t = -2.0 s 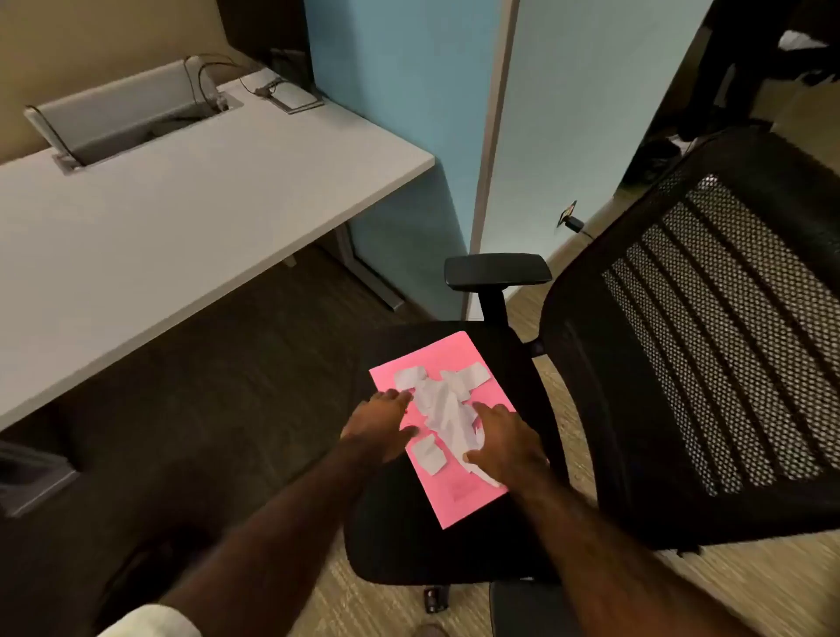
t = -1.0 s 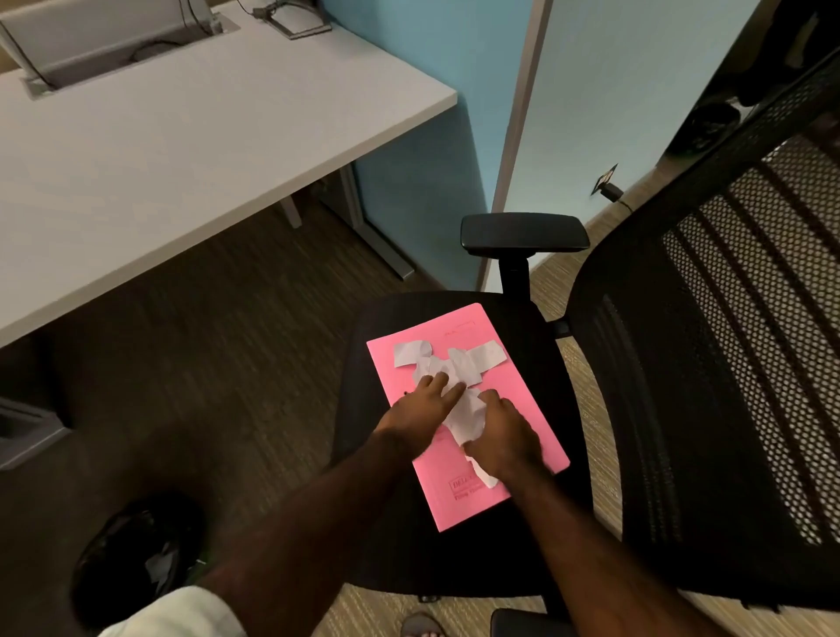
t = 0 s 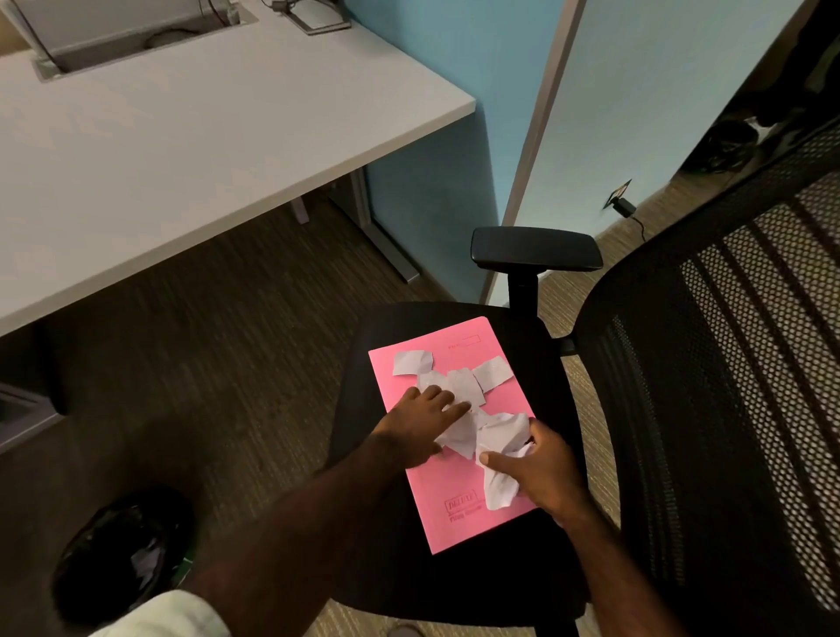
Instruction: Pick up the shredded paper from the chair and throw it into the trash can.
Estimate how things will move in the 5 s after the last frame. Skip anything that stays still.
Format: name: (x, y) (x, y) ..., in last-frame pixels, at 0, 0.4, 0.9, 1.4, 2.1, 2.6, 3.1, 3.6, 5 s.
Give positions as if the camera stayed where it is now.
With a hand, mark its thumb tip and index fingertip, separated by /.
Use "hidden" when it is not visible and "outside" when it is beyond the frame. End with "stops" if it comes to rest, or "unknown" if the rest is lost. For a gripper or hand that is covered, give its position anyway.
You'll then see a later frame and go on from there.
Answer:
large bunch of white paper scraps: (503, 453) (512, 446) (479, 410) (321, 414) (150, 520) (134, 531) (131, 560) stops
small bunch of white paper scraps: (446, 435) (429, 421) (406, 401) (212, 408) outside outside hidden hidden hidden
left hand: (439, 447)/(467, 399) (431, 440)/(455, 410) (413, 404)/(413, 384) (228, 412)/(222, 415) (5, 596)/(7, 609) outside/(18, 604) outside/(16, 616) (92, 462)/(104, 475) (433, 411)/(431, 362)
right hand: (478, 460)/(505, 431) (487, 454)/(513, 428) (443, 432)/(470, 407) (259, 433)/(288, 403) (39, 566)/(79, 538) (22, 559)/(61, 553) (50, 562)/(72, 557) (114, 467)/(138, 451) (465, 430)/(483, 380)

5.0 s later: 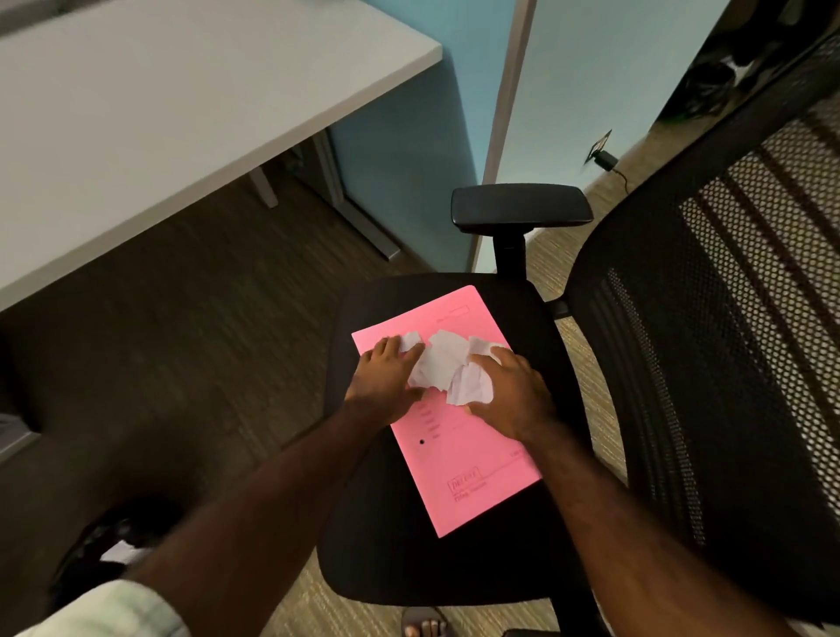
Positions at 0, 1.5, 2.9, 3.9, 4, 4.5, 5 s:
bunch of white paper scraps: (412, 347) (359, 383) (32, 607) hidden hidden hidden hidden
bunch of white paper scraps: (470, 382) (470, 420) (116, 561) hidden hidden hidden hidden
few white paper scraps: (482, 348) (482, 348) (482, 348) (482, 348) (482, 348) (482, 348) (474, 365)
left hand: (426, 389)/(420, 338) (353, 406)/(341, 393) outside (37, 590)/(23, 587) (69, 553)/(53, 549) (257, 412)/(241, 386) (443, 397)/(436, 359)
right hand: (462, 405)/(476, 352) (468, 436)/(458, 405) (47, 605)/(39, 579) (66, 579)/(90, 536) (90, 551)/(112, 509) (277, 422)/(288, 374) (485, 390)/(480, 347)

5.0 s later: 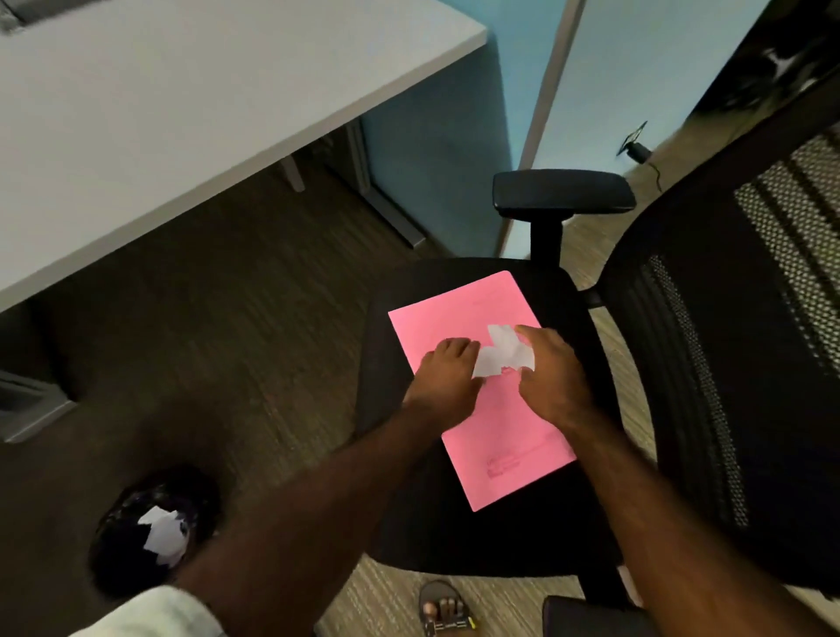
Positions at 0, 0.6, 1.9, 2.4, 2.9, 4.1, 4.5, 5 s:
few white paper scraps: (504, 352) (493, 360) (351, 367) (214, 450) (129, 542) hidden hidden hidden
left hand: (482, 377)/(475, 340) (481, 385)/(489, 346) (324, 378)/(321, 365) (144, 478)/(140, 461) (50, 582)/(44, 565) (159, 460)/(160, 455) (338, 390)/(338, 385) (439, 391)/(429, 399)
right hand: (523, 372)/(519, 330) (510, 381)/(496, 337) (333, 364)/(340, 352) (150, 464)/(163, 452) (38, 552)/(72, 535) (165, 453)/(178, 427) (358, 365)/(367, 343) (522, 365)/(542, 349)

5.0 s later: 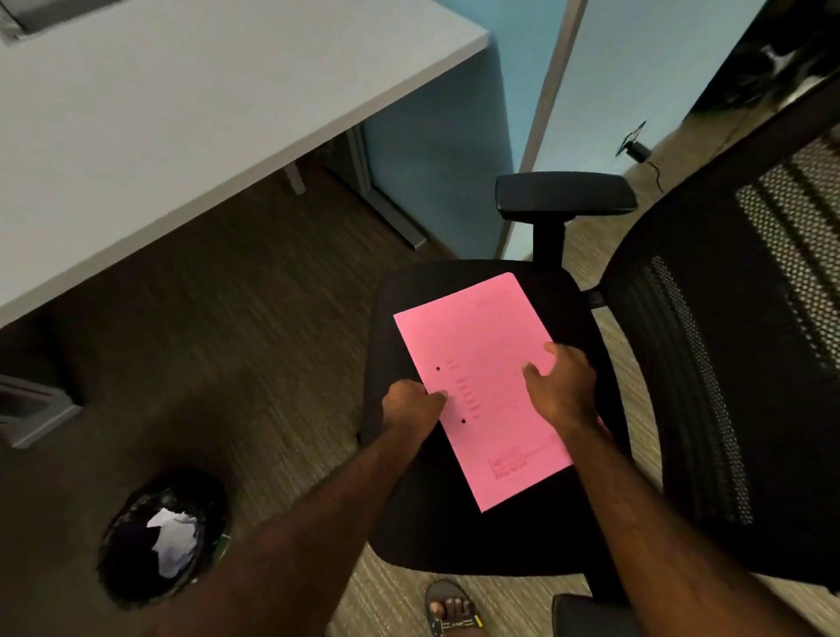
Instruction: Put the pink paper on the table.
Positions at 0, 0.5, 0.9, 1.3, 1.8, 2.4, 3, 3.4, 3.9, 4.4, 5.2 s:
pink paper folder: (499, 389) (488, 387) (422, 368) (273, 338) outside outside outside outside outside outside outside
left hand: (445, 393)/(434, 401) (424, 395)/(425, 394) (344, 381)/(352, 378) (147, 356)/(169, 353) outside outside outside outside outside outside outside
right hand: (526, 366)/(545, 350) (521, 384)/(545, 366) (466, 373)/(481, 358) (334, 332)/(331, 312) outside outside outside outside outside outside outside

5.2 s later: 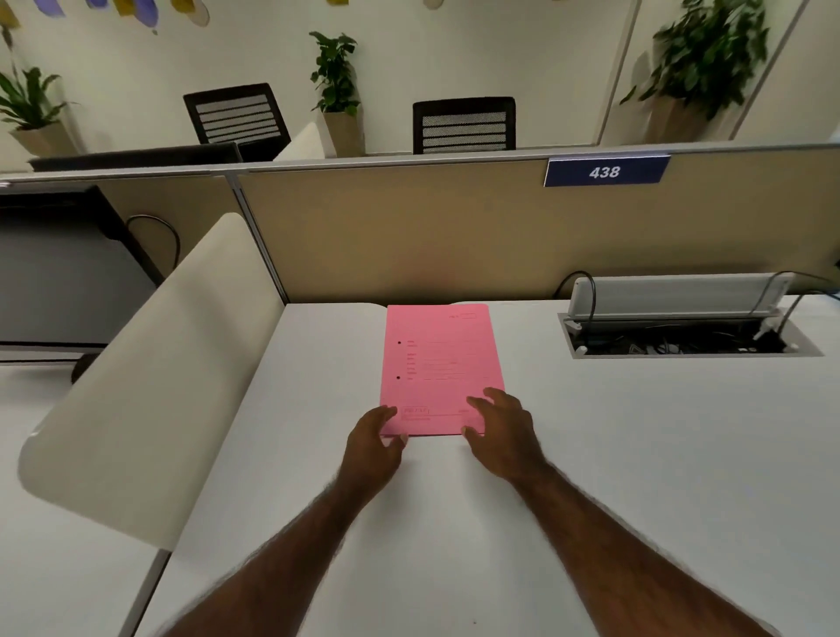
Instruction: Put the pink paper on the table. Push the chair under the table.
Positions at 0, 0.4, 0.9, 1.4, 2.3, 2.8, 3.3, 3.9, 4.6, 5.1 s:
left hand: (403, 438)/(390, 411) (411, 549)/(399, 505) outside unknown
right hand: (464, 428)/(473, 398) (483, 573)/(488, 522) outside unknown

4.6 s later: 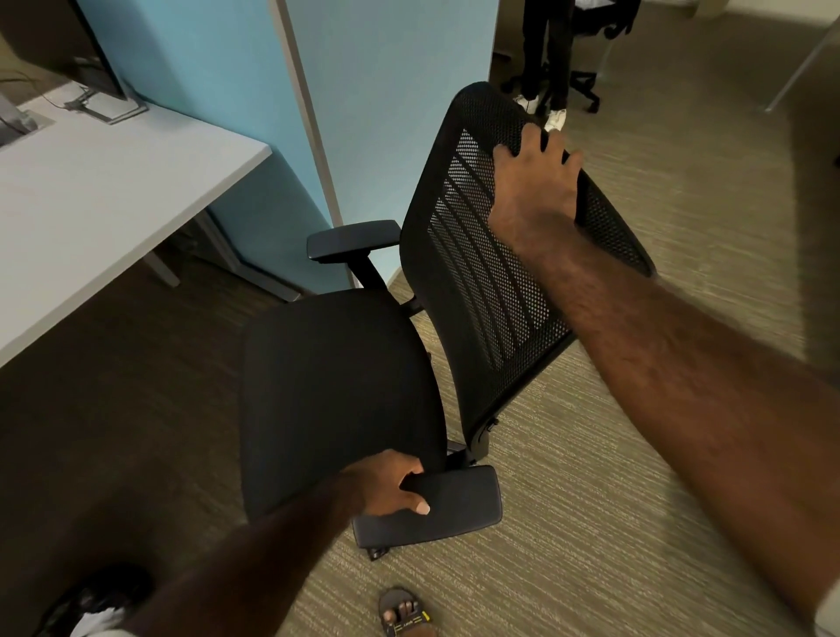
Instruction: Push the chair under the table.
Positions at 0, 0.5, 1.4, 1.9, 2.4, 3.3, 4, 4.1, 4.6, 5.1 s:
black mesh office chair: (440, 368) (419, 370) (333, 367) (223, 377) (124, 380) outside outside outside outside outside
left hand: (429, 510)/(420, 478) (398, 516)/(399, 475) (266, 501)/(283, 469) (161, 497)/(185, 462) (91, 501)/(98, 451) outside outside outside outside outside
right hand: (511, 210)/(513, 150) (492, 242)/(495, 191) (409, 250)/(406, 265) (246, 285)/(274, 300) (98, 298)/(156, 308) outside outside outside outside outside

